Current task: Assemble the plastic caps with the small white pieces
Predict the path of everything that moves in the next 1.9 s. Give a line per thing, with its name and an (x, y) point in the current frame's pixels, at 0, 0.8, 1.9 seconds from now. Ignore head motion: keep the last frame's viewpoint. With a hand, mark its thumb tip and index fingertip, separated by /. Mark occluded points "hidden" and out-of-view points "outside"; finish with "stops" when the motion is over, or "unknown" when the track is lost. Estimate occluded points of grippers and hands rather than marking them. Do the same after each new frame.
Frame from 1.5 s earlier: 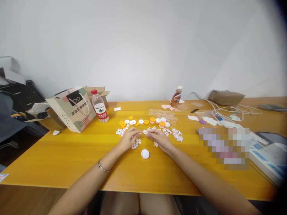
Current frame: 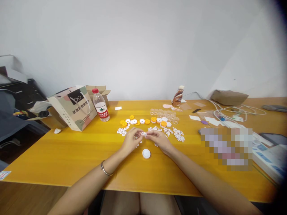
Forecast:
small white plastic piece: (144, 134) (144, 134) (146, 146)
left hand: (143, 135)/(144, 132) (145, 134)/(144, 131) (147, 146)/(148, 145)
right hand: (146, 136)/(146, 134) (147, 135)/(147, 134) (149, 156)/(145, 147)

